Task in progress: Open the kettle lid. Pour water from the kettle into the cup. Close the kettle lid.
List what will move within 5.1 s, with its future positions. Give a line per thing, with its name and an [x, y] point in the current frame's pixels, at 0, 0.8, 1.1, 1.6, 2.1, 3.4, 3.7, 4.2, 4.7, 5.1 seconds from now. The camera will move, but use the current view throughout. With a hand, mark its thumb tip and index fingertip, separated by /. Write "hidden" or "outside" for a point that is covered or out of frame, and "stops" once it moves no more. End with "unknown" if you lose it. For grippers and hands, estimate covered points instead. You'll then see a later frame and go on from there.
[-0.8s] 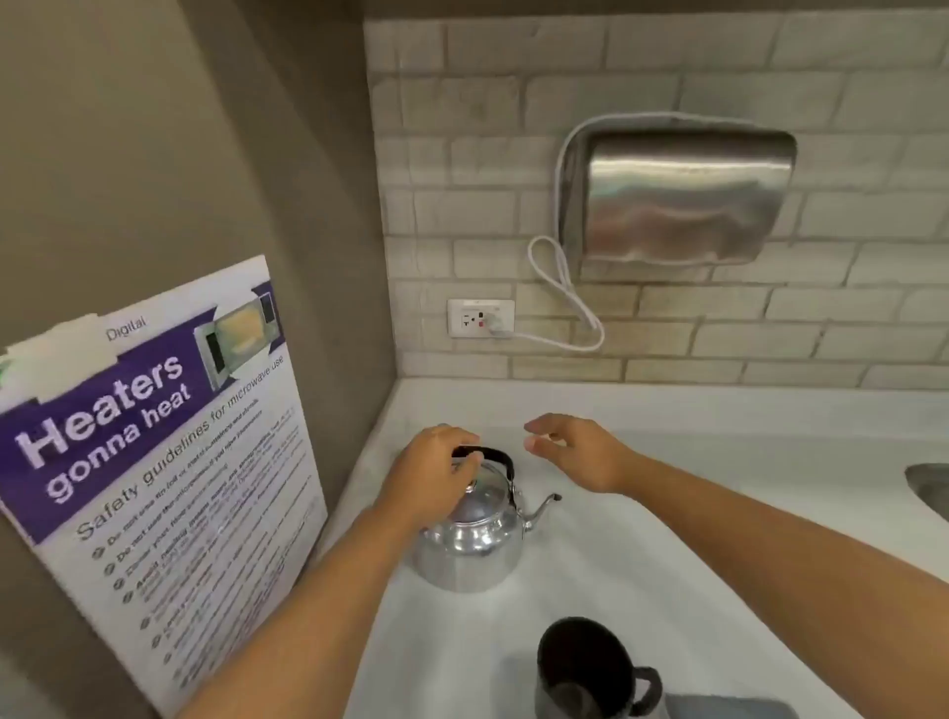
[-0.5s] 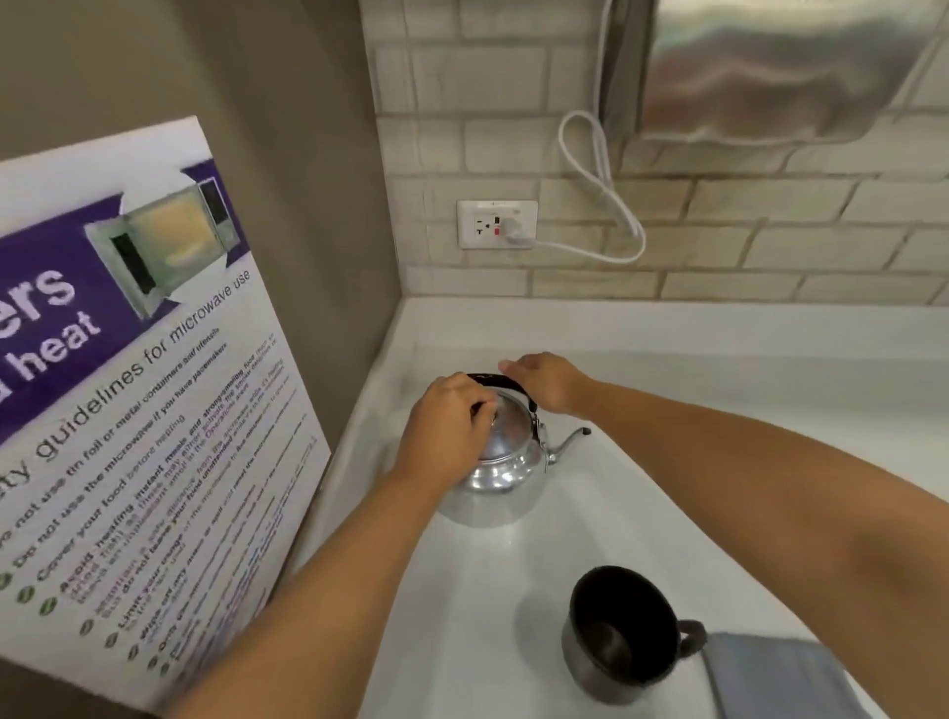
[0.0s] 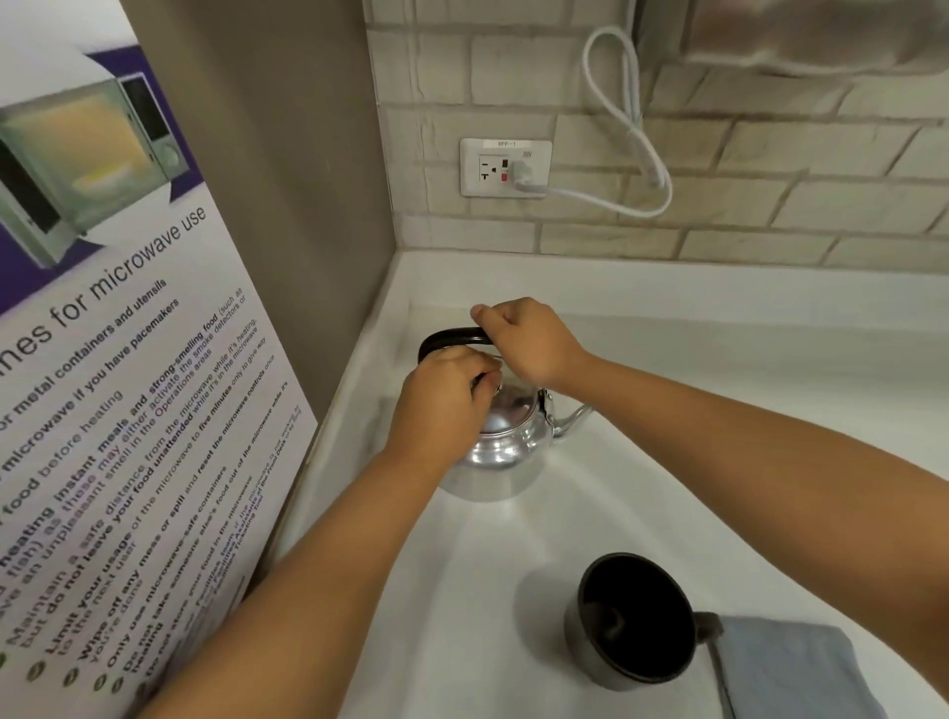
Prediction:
silver kettle with black handle: [492, 439] [471, 489] [472, 570] [494, 683] [522, 693] [515, 655] [506, 665] [490, 636] [493, 487] [492, 434]
left hand: [493, 370]/[499, 360] [393, 299]/[377, 371] [398, 361]/[378, 452] [472, 410]/[440, 513] [571, 377]/[518, 459] [623, 351]/[525, 408] [579, 363]/[532, 428] [465, 384]/[413, 457] [406, 299]/[392, 355] [434, 320]/[424, 355]
right hand: [475, 306]/[515, 340] [580, 282]/[556, 321] [707, 527]/[697, 579] [700, 568]/[694, 627] [715, 565]/[719, 630] [711, 564]/[720, 626] [711, 562]/[713, 624] [713, 563]/[708, 618] [755, 461]/[744, 522] [544, 314]/[541, 316]

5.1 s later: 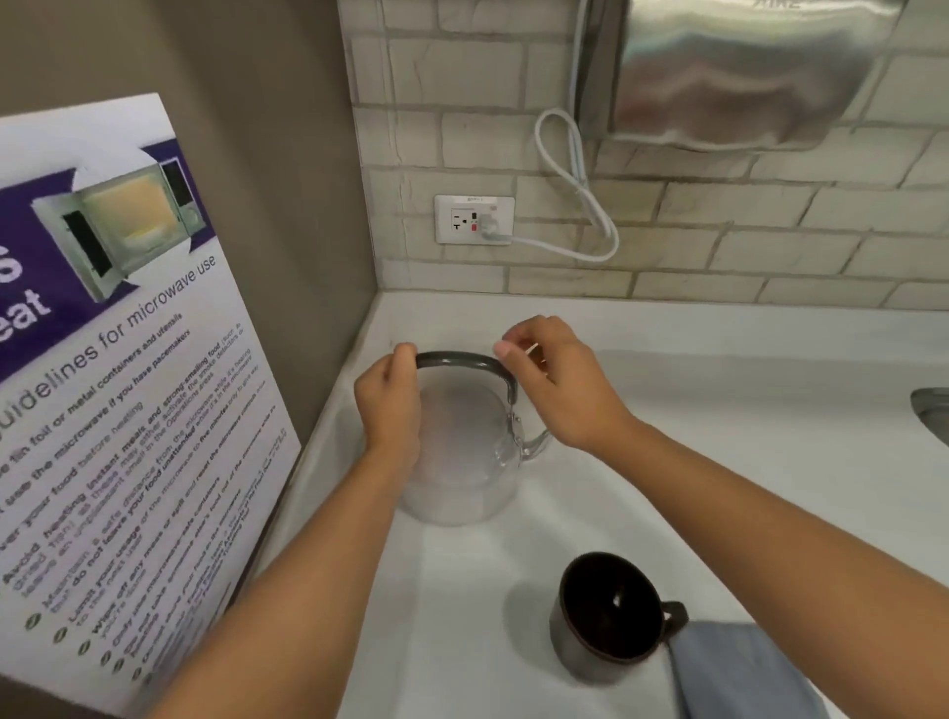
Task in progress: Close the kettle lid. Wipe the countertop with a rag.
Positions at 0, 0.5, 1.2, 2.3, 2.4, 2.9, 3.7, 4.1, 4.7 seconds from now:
gray folded rag: [744, 678] [744, 678] [744, 678] [614, 503] [572, 493] [659, 528] [479, 646] [473, 560] [466, 634]
left hand: [409, 351]/[400, 382] [410, 345]/[419, 362] [422, 366]/[422, 369] [520, 606]/[500, 555] [521, 608]/[501, 555] [518, 605]/[500, 552] [453, 645]/[466, 597] [490, 617]/[484, 554] [489, 715]/[485, 631]
right hand: [503, 343]/[503, 346] [479, 353]/[475, 355] [478, 360]/[508, 385] [611, 516]/[601, 471] [575, 521]/[555, 478] [655, 539]/[651, 490] [438, 693]/[453, 593] outside/[701, 685] [686, 718]/[700, 638]

